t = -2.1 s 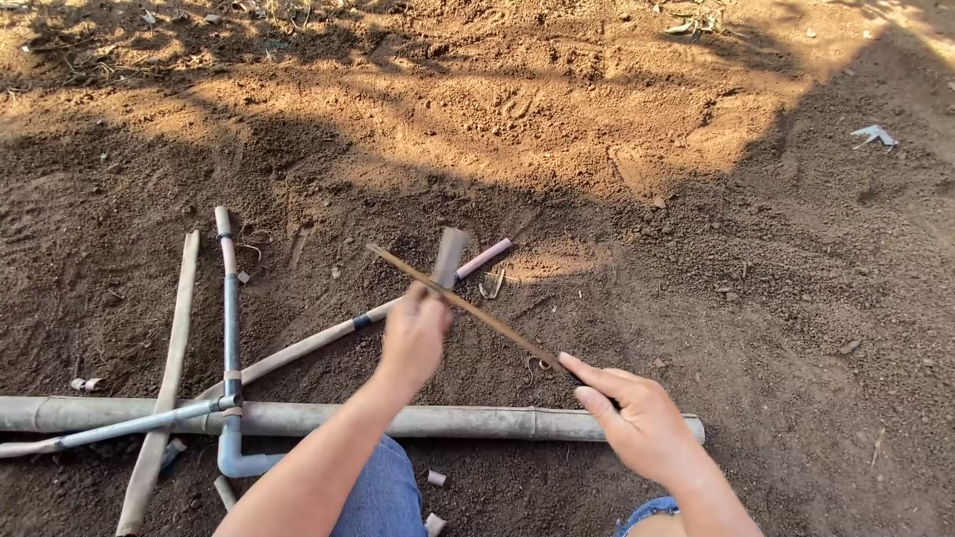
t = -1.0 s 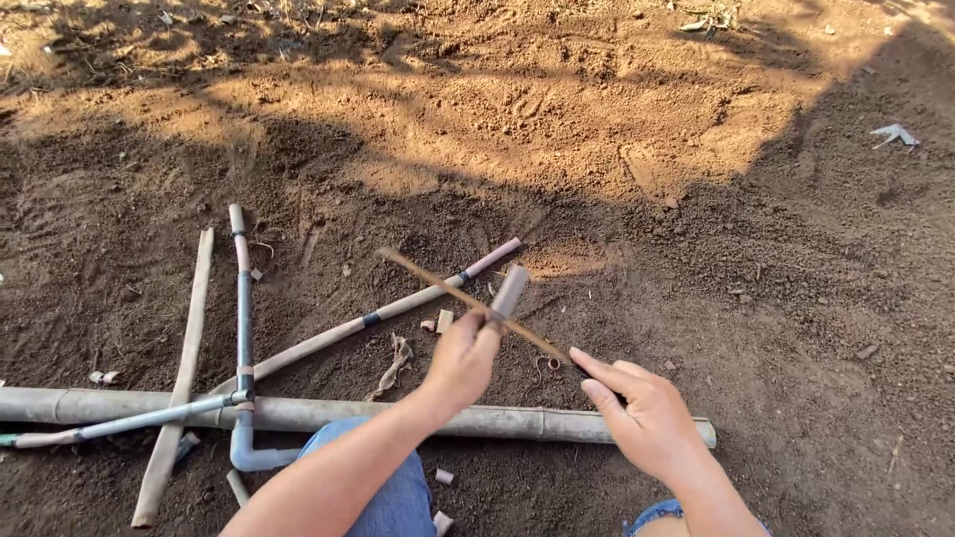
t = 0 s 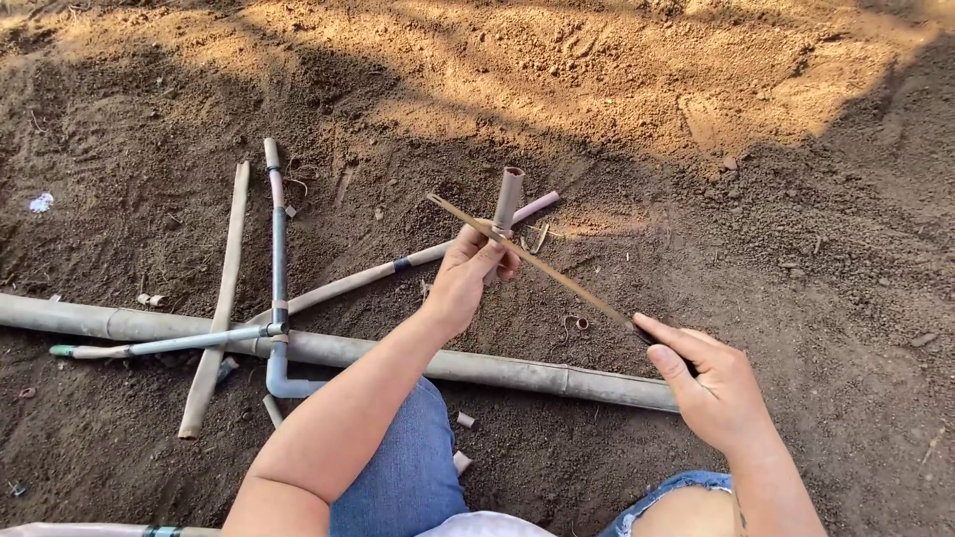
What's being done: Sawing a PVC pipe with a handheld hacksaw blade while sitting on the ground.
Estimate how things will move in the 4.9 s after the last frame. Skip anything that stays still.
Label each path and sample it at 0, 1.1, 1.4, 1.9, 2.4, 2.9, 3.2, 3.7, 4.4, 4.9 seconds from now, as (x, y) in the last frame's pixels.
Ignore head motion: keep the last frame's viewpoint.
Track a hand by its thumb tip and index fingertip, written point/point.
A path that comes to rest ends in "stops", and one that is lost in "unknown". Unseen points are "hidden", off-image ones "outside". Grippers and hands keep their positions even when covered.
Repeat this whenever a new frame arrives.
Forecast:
short grey PVC pipe piece: (503, 219) (506, 230) (489, 217) (487, 230) (488, 230) (476, 218) (519, 254) (525, 248) (490, 224) (495, 228)
hacksaw blade with black handle: (555, 276) (577, 287) (567, 280) (552, 281) (555, 286) (561, 284) (554, 292) (562, 291) (558, 292) (570, 290)
left hand: (498, 239)/(507, 238) (501, 247)/(499, 256) (486, 238)/(480, 240) (469, 234)/(491, 252) (483, 250)/(483, 246) (473, 245)/(472, 239) (507, 275)/(508, 235) (514, 273)/(508, 245) (490, 252)/(496, 245) (497, 252)/(492, 258)
right hand: (653, 355)/(639, 321) (649, 342)/(631, 318) (647, 353)/(632, 325) (642, 357)/(622, 334) (639, 353)/(627, 328) (657, 361)/(648, 330) (649, 372)/(643, 339) (661, 372)/(652, 340) (647, 380)/(647, 328) (676, 368)/(655, 335)

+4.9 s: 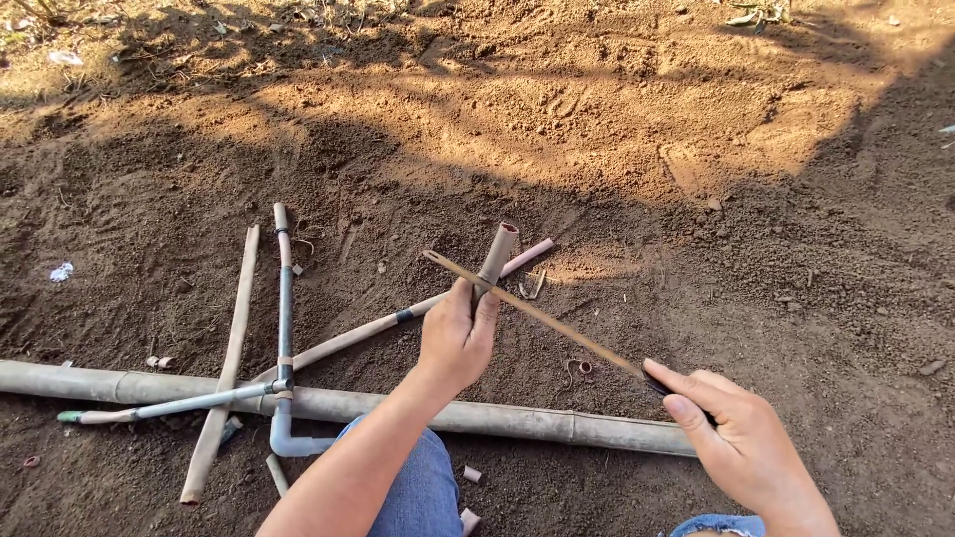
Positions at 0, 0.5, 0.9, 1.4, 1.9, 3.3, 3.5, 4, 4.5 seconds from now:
short grey PVC pipe piece: (489, 273) (467, 257) (474, 265) (535, 303) (482, 270) (497, 279) (516, 289) (513, 283) (526, 290)
hacksaw blade with black handle: (564, 330) (561, 330) (565, 331) (541, 323) (550, 327) (551, 328) (552, 324) (544, 320) (543, 318)
left hand: (492, 295)/(488, 302) (469, 285)/(467, 286) (478, 293)/(473, 290) (532, 331)/(523, 319) (486, 295)/(482, 298) (495, 305)/(487, 306) (516, 323)/(505, 317) (514, 316)/(506, 313) (528, 317)/(528, 316)
right hand: (670, 401)/(648, 370) (664, 404)/(647, 375) (670, 405)/(653, 375) (633, 399)/(618, 369) (644, 403)/(627, 372) (648, 402)/(629, 373) (651, 406)/(632, 375) (640, 397)/(621, 369) (639, 397)/(621, 368)

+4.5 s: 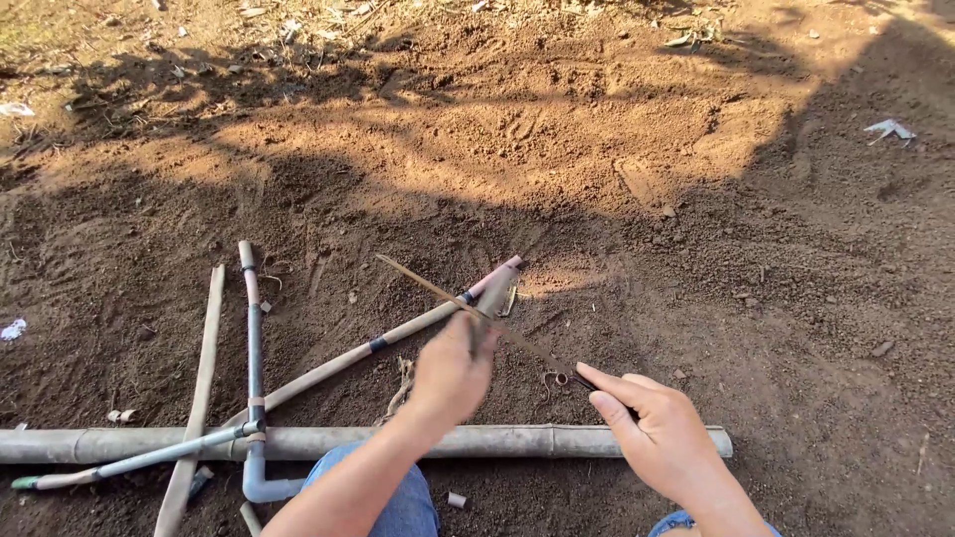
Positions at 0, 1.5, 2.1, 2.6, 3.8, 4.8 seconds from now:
short grey PVC pipe piece: (486, 306) (444, 288) (457, 290) (438, 281) (462, 292) (462, 283)
hacksaw blade with black handle: (504, 331) (504, 334) (527, 337) (517, 327) (509, 335) (511, 320)
left hand: (490, 331)/(491, 331) (452, 312)/(456, 325) (459, 310)/(442, 297) (429, 296)/(444, 302) (452, 312)/(445, 318) (456, 298)/(446, 315)
right hand: (600, 398)/(582, 372) (597, 393)/(580, 368) (617, 403)/(594, 380) (614, 396)/(591, 359) (588, 414)/(555, 366) (601, 408)/(570, 355)

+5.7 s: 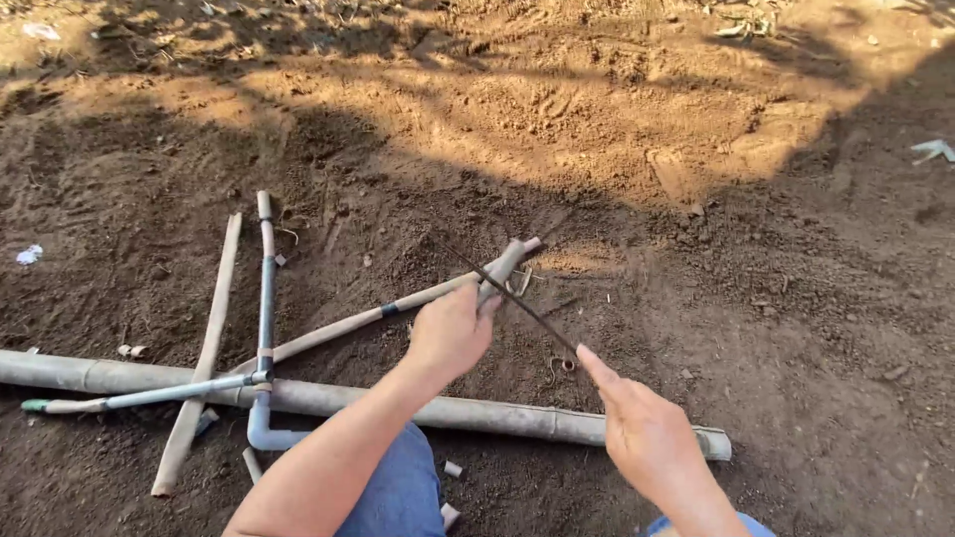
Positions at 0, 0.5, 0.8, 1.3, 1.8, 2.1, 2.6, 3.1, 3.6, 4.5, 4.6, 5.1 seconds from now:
short grey PVC pipe piece: (495, 276) (494, 280) (489, 277) (516, 311) (523, 315) (474, 272) (537, 336) (521, 336) (485, 303) (503, 293) (537, 334) (478, 278)
hacksaw blade with black handle: (534, 316) (526, 320) (524, 318) (517, 320) (514, 319) (524, 317) (508, 323) (500, 321) (511, 331) (526, 323) (511, 322) (522, 322)
left hand: (490, 303)/(472, 308) (486, 308)/(478, 299) (479, 308)/(471, 307) (508, 329)/(493, 340) (514, 337)/(501, 348) (474, 300)/(462, 311) (525, 360)/(504, 364) (508, 361)/(492, 368) (485, 335)/(471, 343) (499, 338)/(492, 336) (527, 356)/(513, 369) (476, 299)/(475, 315)
right hand: (608, 400)/(584, 352) (597, 408)/(571, 356) (601, 403)/(573, 355) (590, 412)/(561, 361) (590, 413)/(559, 361) (606, 405)/(579, 358) (591, 417)/(561, 366) (596, 431)/(555, 367) (598, 432)/(559, 371) (610, 427)/(573, 364) (601, 424)/(564, 365) (613, 424)/(576, 369)

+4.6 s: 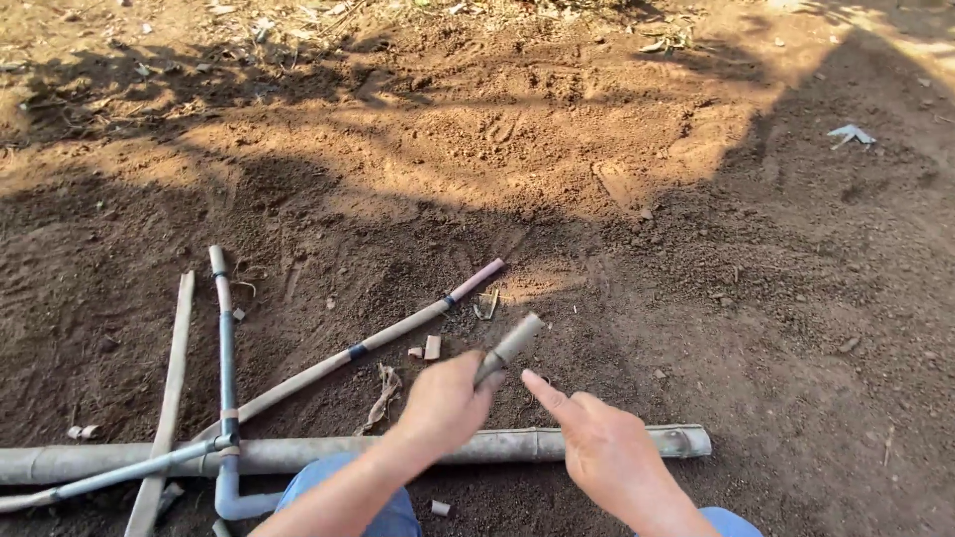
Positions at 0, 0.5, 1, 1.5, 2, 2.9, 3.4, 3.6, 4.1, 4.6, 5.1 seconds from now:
short grey PVC pipe piece: (503, 352) (439, 303) (415, 283) (426, 288) (430, 286) (411, 290) (430, 299) (419, 294) (449, 308) (424, 300) (460, 324)
hacksaw blade with black handle: (475, 343) (487, 342) (486, 334) (486, 332) (515, 330) (503, 349) (494, 348) (496, 350) (483, 348) (493, 351) (480, 349)
left hand: (495, 374)/(483, 389) (440, 324)/(440, 340) (419, 307)/(410, 324) (411, 304)/(429, 316) (423, 312)/(424, 304) (405, 310)/(422, 315) (422, 318)/(437, 328) (411, 317)/(427, 326) (438, 338)/(452, 332) (420, 323)/(430, 332) (455, 347)/(463, 356)
right hand: (571, 433)/(530, 379) (584, 431)/(542, 381) (587, 418)/(556, 376) (590, 417)/(564, 377) (607, 409)/(594, 368) (596, 412)/(578, 379) (587, 413)/(570, 380) (593, 415)/(574, 382) (579, 419)/(561, 386) (588, 417)/(570, 385) (572, 420)/(554, 386)

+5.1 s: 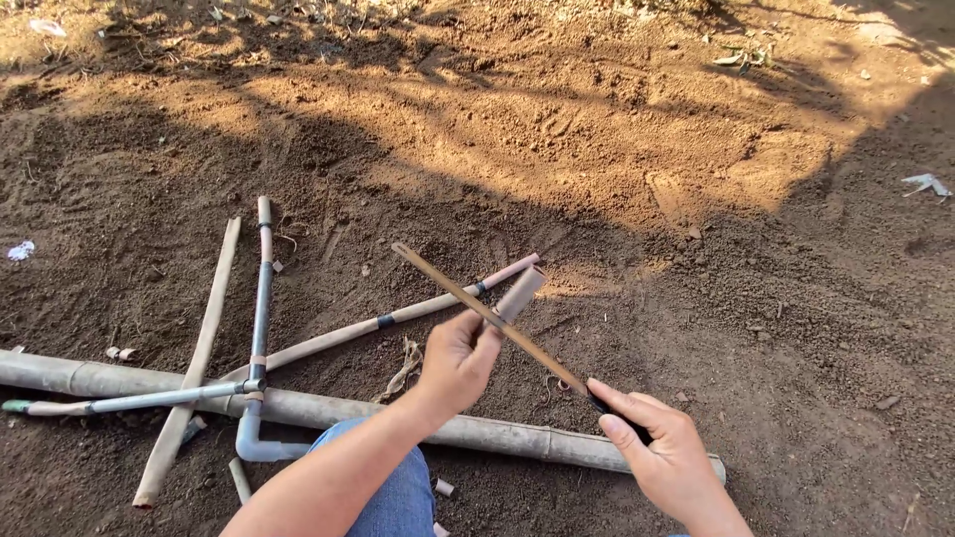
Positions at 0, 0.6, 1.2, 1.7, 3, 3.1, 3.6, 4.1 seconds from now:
short grey PVC pipe piece: (504, 310) (488, 286) (490, 287) (492, 291) (479, 281) (480, 281) (478, 282) (474, 276)
hacksaw blade with black handle: (519, 339) (527, 337) (526, 338) (523, 339) (539, 334) stops
left hand: (496, 333)/(502, 342) (478, 311)/(487, 323) (482, 309)/(494, 317) (484, 314)/(500, 308) (466, 294)/(488, 304) (467, 293)/(488, 302) (474, 298)/(481, 302) (471, 294)/(464, 290)
right hand: (605, 424)/(590, 388) (616, 422)/(602, 384) (615, 421)/(603, 382) (611, 424)/(599, 385) (632, 413)/(614, 380) stops

